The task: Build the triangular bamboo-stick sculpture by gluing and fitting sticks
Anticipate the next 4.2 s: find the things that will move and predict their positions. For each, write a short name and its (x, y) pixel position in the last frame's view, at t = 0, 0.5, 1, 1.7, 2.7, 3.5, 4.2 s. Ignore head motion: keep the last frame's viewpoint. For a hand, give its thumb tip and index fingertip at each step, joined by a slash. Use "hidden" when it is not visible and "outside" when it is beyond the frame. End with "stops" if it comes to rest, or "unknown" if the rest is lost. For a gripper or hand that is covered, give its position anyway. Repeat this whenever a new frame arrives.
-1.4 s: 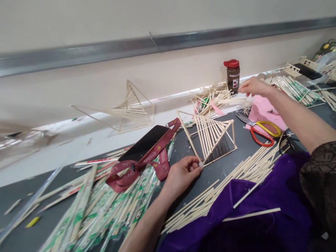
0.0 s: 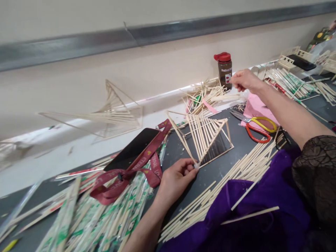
triangular bamboo-stick sculpture: (202, 136) (196, 138) (199, 137) (201, 135) (205, 130) stops
pink hot glue gun: (282, 108) (282, 108) (282, 108) (282, 108) (293, 112) (236, 159) (225, 160)
left hand: (198, 169)/(196, 166) (199, 169)/(191, 168) (199, 169)/(193, 166) (200, 167)/(197, 162) (199, 165)/(201, 160) (202, 163)/(203, 158) (200, 158)/(203, 158)
right hand: (230, 82)/(231, 84) (220, 119)/(218, 119) (223, 104)/(220, 105) (281, 92)/(281, 95) (298, 129)/(288, 116) (245, 164)/(239, 150) (236, 165)/(233, 153)

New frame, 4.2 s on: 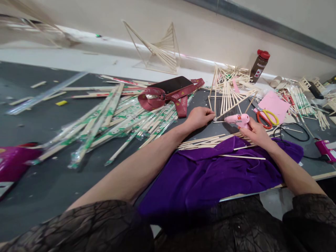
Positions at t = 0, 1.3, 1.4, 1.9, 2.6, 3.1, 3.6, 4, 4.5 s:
pink hot glue gun: (238, 120) (231, 128) (231, 129) (230, 128) (230, 127) (229, 128) (230, 128) (230, 130) (231, 131)
right hand: (240, 130)/(240, 124) (236, 136)/(231, 126) (236, 137)/(230, 126) (235, 136)/(230, 126) (234, 136)/(230, 127) (232, 136)/(229, 128) (235, 137)/(230, 125) (235, 138)/(230, 128) (235, 137)/(231, 129)

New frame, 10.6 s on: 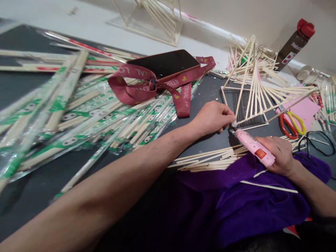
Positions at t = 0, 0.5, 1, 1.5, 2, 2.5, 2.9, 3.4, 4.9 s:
triangular bamboo-stick sculpture: (258, 92) (259, 91) (260, 91) (258, 92) (256, 92) (256, 92) (255, 93) (256, 93) (252, 96)
pink hot glue gun: (256, 147) (260, 146) (257, 144) (257, 144) (258, 146) (257, 145) (257, 144) (256, 143) (311, 137)
right hand: (257, 152)/(255, 140) (261, 154)/(259, 141) (259, 152)/(258, 140) (259, 152)/(257, 140) (260, 153)/(258, 141) (260, 153)/(258, 141) (259, 152)/(258, 141) (258, 151)/(258, 140) (297, 138)/(302, 124)

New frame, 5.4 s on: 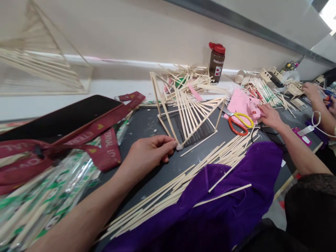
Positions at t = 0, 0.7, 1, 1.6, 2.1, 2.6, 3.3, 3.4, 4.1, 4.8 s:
triangular bamboo-stick sculpture: (189, 115) (187, 115) (185, 114) (186, 113) (184, 113) (188, 115) (184, 115) (185, 115) (183, 118) (181, 119)
short bamboo stick: (198, 144) (192, 150) (190, 148) (191, 147) (190, 147) (190, 146) (191, 146) (191, 145) (198, 141) (197, 143)
left hand: (180, 144)/(176, 148) (177, 147)/(175, 152) (176, 147)/(175, 153) (176, 147)/(176, 152) (174, 150)/(177, 152) (176, 153)/(174, 151) (175, 153)/(174, 154) (176, 153)/(174, 154) (176, 152)/(172, 153) (175, 153)/(171, 154)
right hand: (259, 116)/(256, 105) (204, 147)/(203, 147) (195, 145)/(199, 144) (194, 144)/(201, 143) (194, 143)/(200, 142) (193, 144)/(198, 142) (193, 145)/(197, 145) (192, 145)/(196, 145) (218, 133)/(216, 127) (214, 132)/(213, 131)

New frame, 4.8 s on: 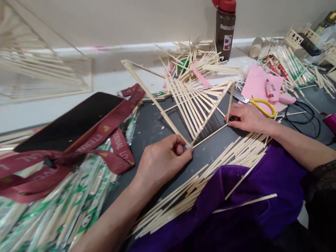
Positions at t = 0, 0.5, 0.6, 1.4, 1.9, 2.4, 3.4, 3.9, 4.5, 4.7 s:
triangular bamboo-stick sculpture: (190, 111) (190, 109) (191, 108) (194, 106) (194, 107) (195, 106) (195, 104) stops
short bamboo stick: (211, 136) (210, 136) (211, 135) (212, 135) (211, 136) (212, 136) (200, 144) stops
left hand: (188, 149)/(185, 151) (189, 149)/(184, 152) (189, 149)/(184, 152) (189, 151)/(189, 141) (188, 152)/(184, 148) (188, 152)/(185, 150) stops
right hand: (229, 123)/(227, 122) (229, 124)/(226, 121) (229, 124)/(227, 122) (229, 123)/(228, 122) (229, 123)/(227, 121) (225, 138)/(229, 136) (203, 145)/(210, 147) stops

